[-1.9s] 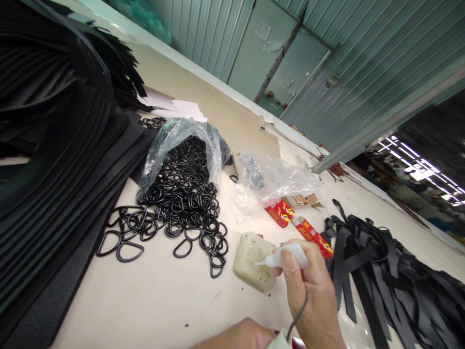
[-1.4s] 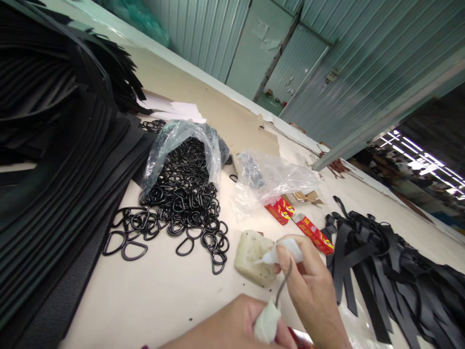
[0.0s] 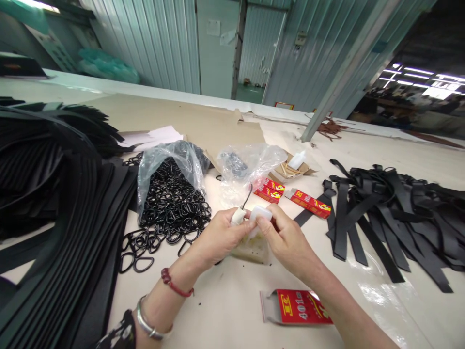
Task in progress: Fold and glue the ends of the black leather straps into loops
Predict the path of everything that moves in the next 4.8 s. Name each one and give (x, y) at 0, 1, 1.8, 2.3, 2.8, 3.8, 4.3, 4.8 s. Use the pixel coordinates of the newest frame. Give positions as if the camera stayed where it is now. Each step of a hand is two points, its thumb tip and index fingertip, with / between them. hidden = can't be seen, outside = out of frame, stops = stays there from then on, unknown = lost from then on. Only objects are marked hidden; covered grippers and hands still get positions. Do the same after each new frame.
small white glue bottle: (260, 216) (259, 215) (259, 215) (258, 216) (258, 215) (268, 210) (264, 215) (271, 209)
white-handled awl with dark cord: (238, 217) (236, 219) (234, 219) (233, 221) (232, 221) (215, 213) stops
left hand: (265, 220)/(260, 226) (262, 221)/(257, 231) (263, 221)/(262, 224) (261, 227)/(257, 226) (260, 226)/(256, 226) (238, 205)/(240, 210) stops
right hand: (259, 218)/(264, 227) (259, 218)/(258, 225) (258, 219)/(267, 229) (258, 222)/(265, 228) (257, 221)/(266, 229) (268, 209)/(274, 220) (265, 216)/(270, 226) (272, 211)/(277, 221)

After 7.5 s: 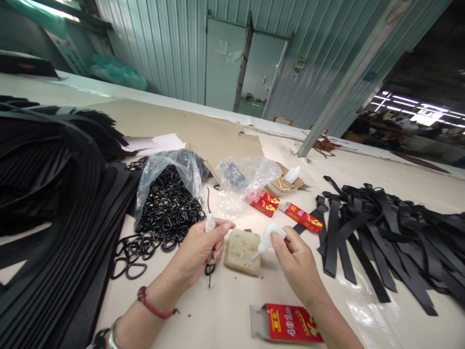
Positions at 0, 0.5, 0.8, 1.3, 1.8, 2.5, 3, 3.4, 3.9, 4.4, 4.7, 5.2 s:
white-handled awl with dark cord: (210, 225) (213, 227) (214, 228) (215, 229) (244, 239) (243, 248) (241, 251) (241, 248) (242, 249) (243, 251) (242, 248) (246, 238)
left hand: (235, 222)/(233, 229) (238, 227)/(235, 232) (239, 228)/(236, 234) (240, 229)/(238, 235) (265, 244)/(267, 238) (258, 248)/(264, 243) (257, 247)/(264, 243) (257, 247)/(263, 243) (254, 248)/(262, 245) (261, 250)/(261, 249) (266, 254)/(265, 243) (267, 245)/(271, 232)
right hand: (273, 234)/(278, 249) (273, 228)/(278, 245) (273, 228)/(278, 245) (272, 234)/(274, 247) (270, 246)/(266, 245) (266, 247)/(266, 253) (265, 246)/(265, 253) (266, 246)/(267, 254) (264, 245)/(262, 249) (262, 245)/(261, 242) (267, 245)/(259, 234) (274, 246)/(267, 220)

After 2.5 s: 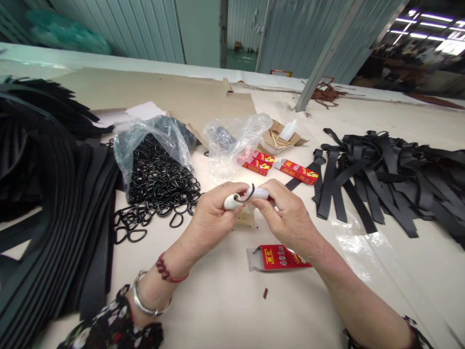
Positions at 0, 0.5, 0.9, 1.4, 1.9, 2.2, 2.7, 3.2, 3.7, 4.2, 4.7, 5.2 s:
white-handled awl with dark cord: (232, 202) (230, 204) (230, 202) (231, 203) (232, 204) (230, 201) (235, 192) (239, 199) (236, 203) (235, 207) stops
left hand: (247, 200)/(253, 195) (246, 199)/(253, 194) (246, 199)/(252, 195) (244, 200)/(251, 197) (250, 201)/(250, 200) (255, 204)/(254, 195) (256, 195)/(260, 184) (252, 201)/(258, 197) (247, 202)/(258, 203) stops
right hand: (255, 197)/(255, 203) (254, 197)/(254, 203) (255, 197)/(256, 203) (253, 197)/(251, 201) (250, 196)/(250, 194) (255, 195)/(248, 187) (263, 196)/(256, 174) (258, 201)/(251, 195) (257, 201)/(257, 202) stops

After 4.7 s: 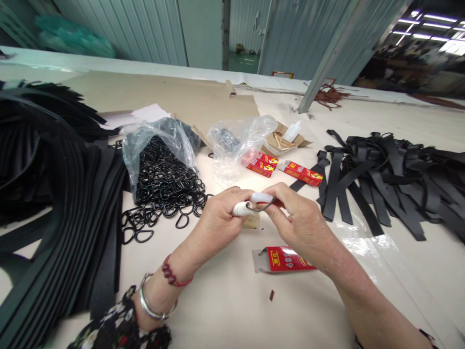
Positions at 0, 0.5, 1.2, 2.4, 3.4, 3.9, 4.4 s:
small white glue bottle: (262, 199) (261, 200) (268, 194) (270, 191) (282, 194) (285, 197) (273, 208)
white-handled awl with dark cord: (242, 208) (241, 210) (235, 202) (222, 196) (204, 208) (185, 245) (182, 254)
left hand: (249, 205)/(266, 204) (252, 206)/(267, 207) (251, 197)/(254, 192) (243, 192)/(244, 191) (241, 199)/(237, 199) (227, 237)/(226, 228) (215, 246)/(219, 240)
right hand: (263, 203)/(261, 204) (263, 203)/(261, 206) (271, 192)/(265, 193) (274, 188)/(270, 191) (287, 188)/(286, 194) (287, 194)/(286, 193) (272, 214)/(272, 209)

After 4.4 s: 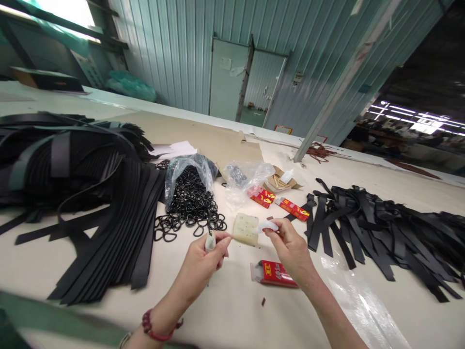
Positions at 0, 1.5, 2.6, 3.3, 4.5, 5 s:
small white glue bottle: (268, 226) (266, 225) (272, 224) (275, 227) (251, 265) (226, 267)
white-handled awl with dark cord: (210, 243) (212, 244) (202, 250) (203, 250) (224, 272) (197, 271)
left hand: (233, 238)/(232, 240) (233, 239)/(232, 242) (228, 243)/(227, 246) (228, 245)/(227, 247) (252, 271)/(249, 253) (227, 264)/(229, 257)
right hand: (268, 229)/(267, 227) (268, 229)/(265, 226) (271, 228)/(271, 226) (275, 224)/(276, 226) (256, 259)/(251, 259) (228, 264)/(224, 272)

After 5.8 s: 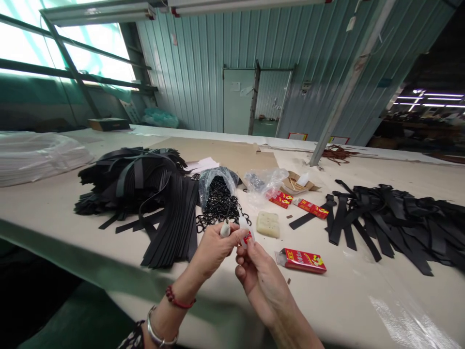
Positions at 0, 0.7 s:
right hand: (249, 239)/(243, 241) (295, 262)/(293, 252)

